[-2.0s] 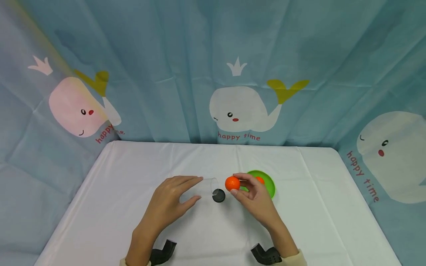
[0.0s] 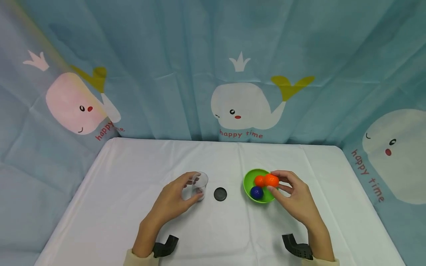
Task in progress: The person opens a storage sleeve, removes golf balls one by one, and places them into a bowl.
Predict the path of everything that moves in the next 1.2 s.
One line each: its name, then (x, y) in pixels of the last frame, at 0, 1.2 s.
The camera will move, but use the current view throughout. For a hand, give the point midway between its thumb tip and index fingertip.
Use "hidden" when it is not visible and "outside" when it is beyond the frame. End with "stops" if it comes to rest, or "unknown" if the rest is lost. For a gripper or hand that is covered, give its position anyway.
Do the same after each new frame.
orange golf ball: (272, 181) (266, 192)

